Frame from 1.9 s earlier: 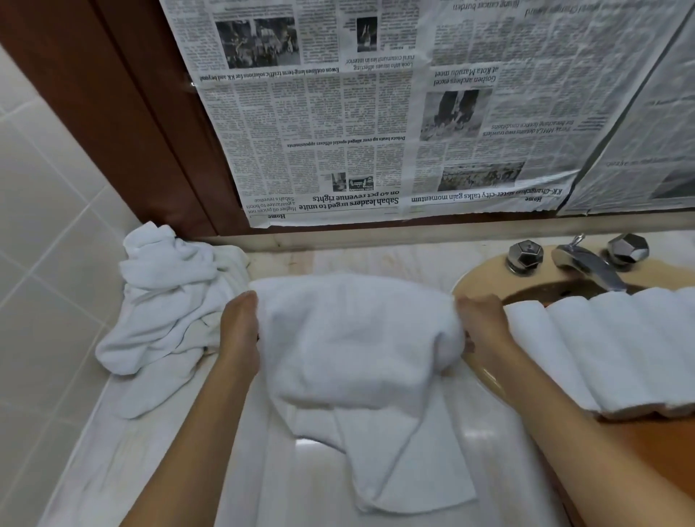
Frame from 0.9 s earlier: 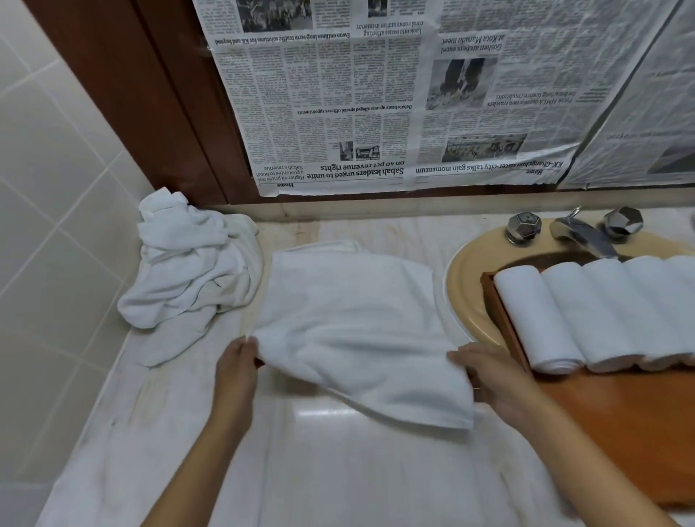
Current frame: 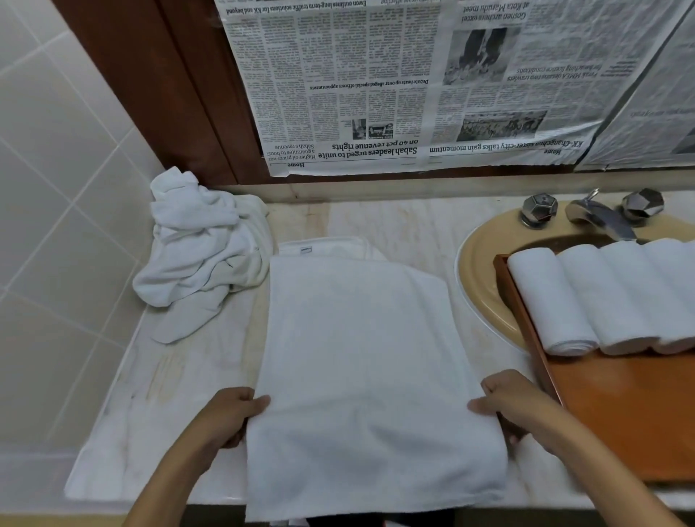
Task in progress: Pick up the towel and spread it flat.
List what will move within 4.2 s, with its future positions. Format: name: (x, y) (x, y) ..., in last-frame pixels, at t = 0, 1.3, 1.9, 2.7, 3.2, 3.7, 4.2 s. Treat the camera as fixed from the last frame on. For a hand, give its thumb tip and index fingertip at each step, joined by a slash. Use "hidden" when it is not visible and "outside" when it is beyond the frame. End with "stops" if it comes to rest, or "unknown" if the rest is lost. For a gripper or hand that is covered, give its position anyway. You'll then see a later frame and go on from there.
white hand towel: (371, 386) (367, 354) (368, 349) (366, 317) (372, 306) (366, 309) (367, 344)
left hand: (268, 401)/(254, 416) (287, 278)/(291, 287) (291, 335)/(270, 346) (319, 292)/(306, 274) (319, 294)/(307, 275) (318, 293)/(307, 272) (304, 279)/(300, 273)
right hand: (474, 412)/(500, 402) (430, 293)/(452, 301) (458, 360)/(473, 343) (406, 289)/(405, 259) (424, 229)/(429, 233) (385, 255)/(395, 235) (448, 333)/(456, 320)

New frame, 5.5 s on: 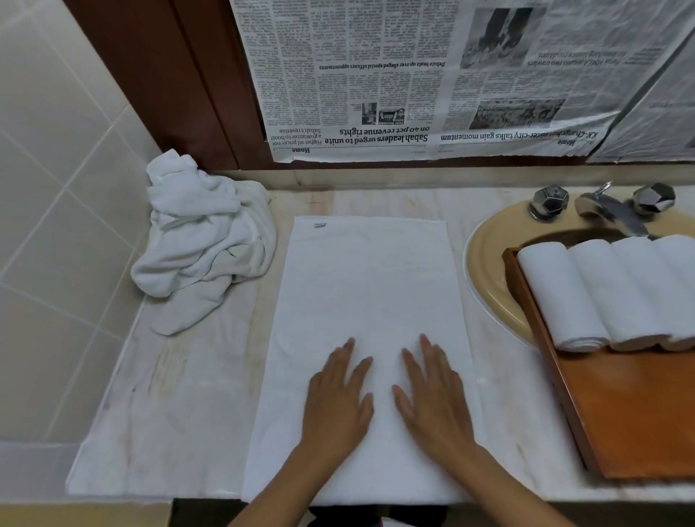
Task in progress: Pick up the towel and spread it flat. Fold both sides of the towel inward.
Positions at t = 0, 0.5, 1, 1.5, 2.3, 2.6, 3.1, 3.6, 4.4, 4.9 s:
white hand towel: (367, 353) (363, 348) (368, 337) (373, 341) (368, 346) (368, 340) (387, 339) (377, 343) (351, 330) (354, 303)
left hand: (370, 395)/(365, 359) (329, 387)/(322, 351) (329, 382)/(322, 349) (379, 364)/(372, 351) (467, 331)/(442, 326) (456, 327)/(453, 336) (475, 318)/(474, 323) (365, 294)/(377, 304) (307, 333)/(304, 340) (315, 299)/(312, 303)
right hand: (396, 384)/(409, 343) (403, 368)/(414, 340) (412, 289)/(416, 265) (433, 259)/(433, 254) (439, 239)/(443, 239) (435, 242)/(441, 241) (455, 229)/(458, 225) (380, 211)/(381, 204) (333, 263)/(327, 253) (330, 232)/(332, 219)

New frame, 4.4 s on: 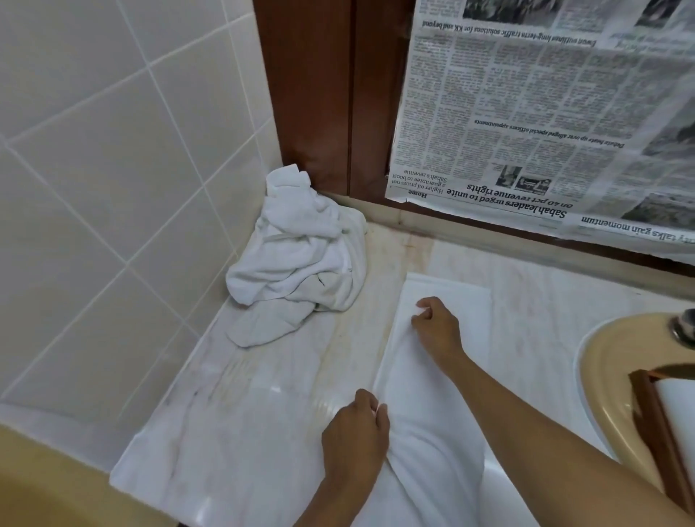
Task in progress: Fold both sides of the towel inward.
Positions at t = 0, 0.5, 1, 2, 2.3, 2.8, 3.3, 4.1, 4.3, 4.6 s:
white hand towel: (429, 407) (438, 376) (442, 362) (439, 368) (436, 370) (439, 393) (423, 433) (406, 455) (412, 450) (415, 439)
left hand: (384, 396)/(375, 402) (399, 359)/(393, 362) (395, 336)/(392, 345) (388, 332)/(384, 336) (386, 332)/(382, 336) (407, 371)/(392, 366) (463, 495)/(446, 464) (343, 480)/(349, 495) (369, 430)/(359, 428) (376, 382)/(371, 394)
right hand: (421, 320)/(417, 307) (425, 286)/(430, 271) (422, 280)/(433, 281) (423, 273)/(427, 273) (432, 335)/(435, 312) (425, 361)/(422, 328) (423, 372)/(422, 339) stops

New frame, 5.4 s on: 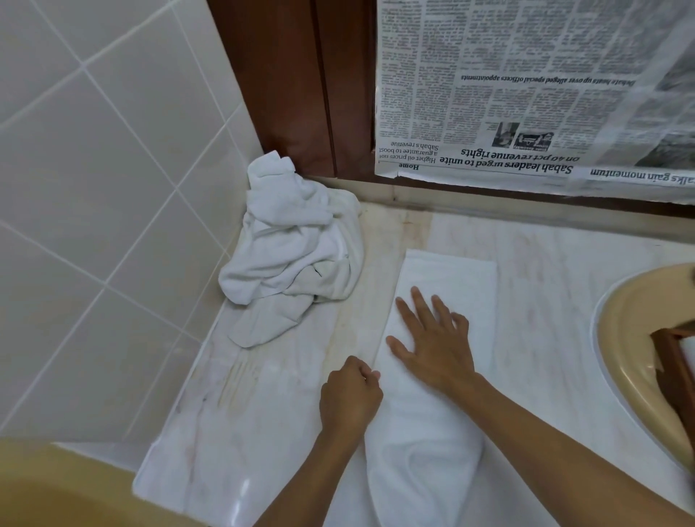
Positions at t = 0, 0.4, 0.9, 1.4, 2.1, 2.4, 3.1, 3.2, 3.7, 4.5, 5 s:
white hand towel: (426, 402) (427, 397) (431, 420) (423, 430) (423, 399) (428, 375) (417, 382) (416, 381) (423, 374) (429, 365) (429, 372)
left hand: (372, 366)/(367, 374) (376, 365)/(369, 371) (377, 423)/(373, 447) (368, 430)/(350, 438) (382, 380)/(365, 379) (425, 412)/(412, 415) (368, 481)/(358, 480) (376, 433)/(360, 439) (372, 378)/(361, 404) (370, 372)/(362, 395) (358, 373)/(351, 390)
right hand: (392, 336)/(402, 299) (396, 328)/(400, 296) (384, 375)/(398, 332) (381, 381)/(394, 331) (388, 344)/(404, 300) (391, 312)/(407, 273) (394, 307)/(407, 272) (395, 307)/(407, 271) (394, 306)/(406, 272) (382, 346)/(392, 303) (389, 340)/(399, 300)

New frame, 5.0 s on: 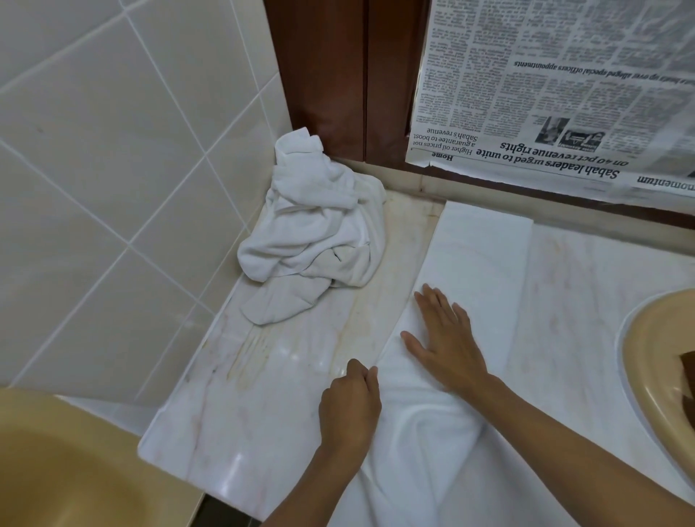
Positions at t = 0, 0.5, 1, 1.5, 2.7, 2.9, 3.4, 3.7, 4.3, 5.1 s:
white hand towel: (443, 369) (442, 367) (437, 371) (425, 381) (420, 390) (418, 387) (430, 379) (440, 366) (443, 367) (430, 389)
left hand: (371, 362)/(362, 379) (397, 336)/(381, 346) (380, 351)/(371, 349) (451, 458)/(422, 437) (364, 402)/(354, 417) (349, 399)/(341, 407) (383, 423)/(388, 386) (407, 382)/(409, 348) (407, 367)/(408, 330) (352, 477)/(342, 468)
right hand: (406, 332)/(418, 293) (412, 348)/(419, 310) (391, 355)/(410, 318) (393, 327)/(411, 284) (393, 321)/(410, 282) (394, 322)/(411, 283) (405, 318)/(417, 280) (431, 292)/(443, 257) (436, 326)/(447, 291) (437, 331)/(449, 300)

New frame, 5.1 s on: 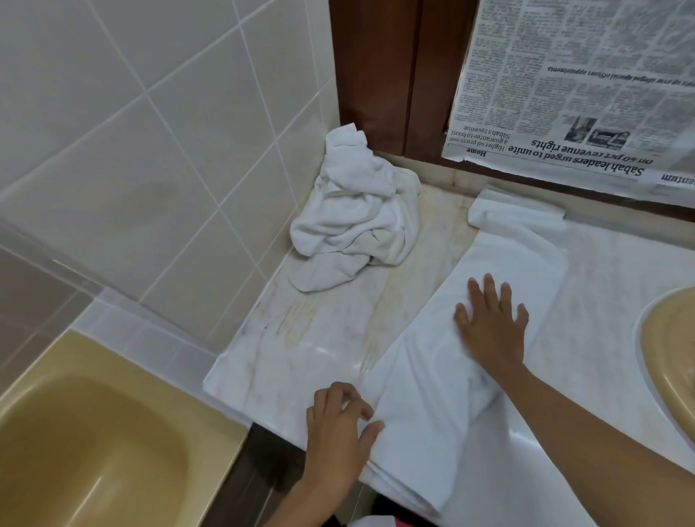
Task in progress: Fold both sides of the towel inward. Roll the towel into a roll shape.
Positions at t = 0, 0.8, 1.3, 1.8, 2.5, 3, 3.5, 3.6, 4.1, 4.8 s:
white hand towel: (456, 353) (458, 349) (465, 343) (463, 337) (458, 341) (457, 358) (448, 368) (450, 370) (483, 390) (498, 392)
left hand: (385, 418)/(375, 412) (375, 385)/(368, 363) (398, 346)/(390, 342) (380, 343)/(382, 333) (372, 390)/(366, 351) (362, 411)/(364, 374) (344, 487)/(353, 443) (341, 503)/(355, 451) (368, 515)/(393, 497) (421, 485)/(424, 477)
right hand: (464, 305)/(475, 282) (463, 306)/(475, 282) (463, 305)/(476, 282) (464, 305)/(475, 283) (464, 315)/(476, 295) (446, 428)/(465, 389) (393, 522)/(408, 473) (406, 516)/(413, 478) outside outside

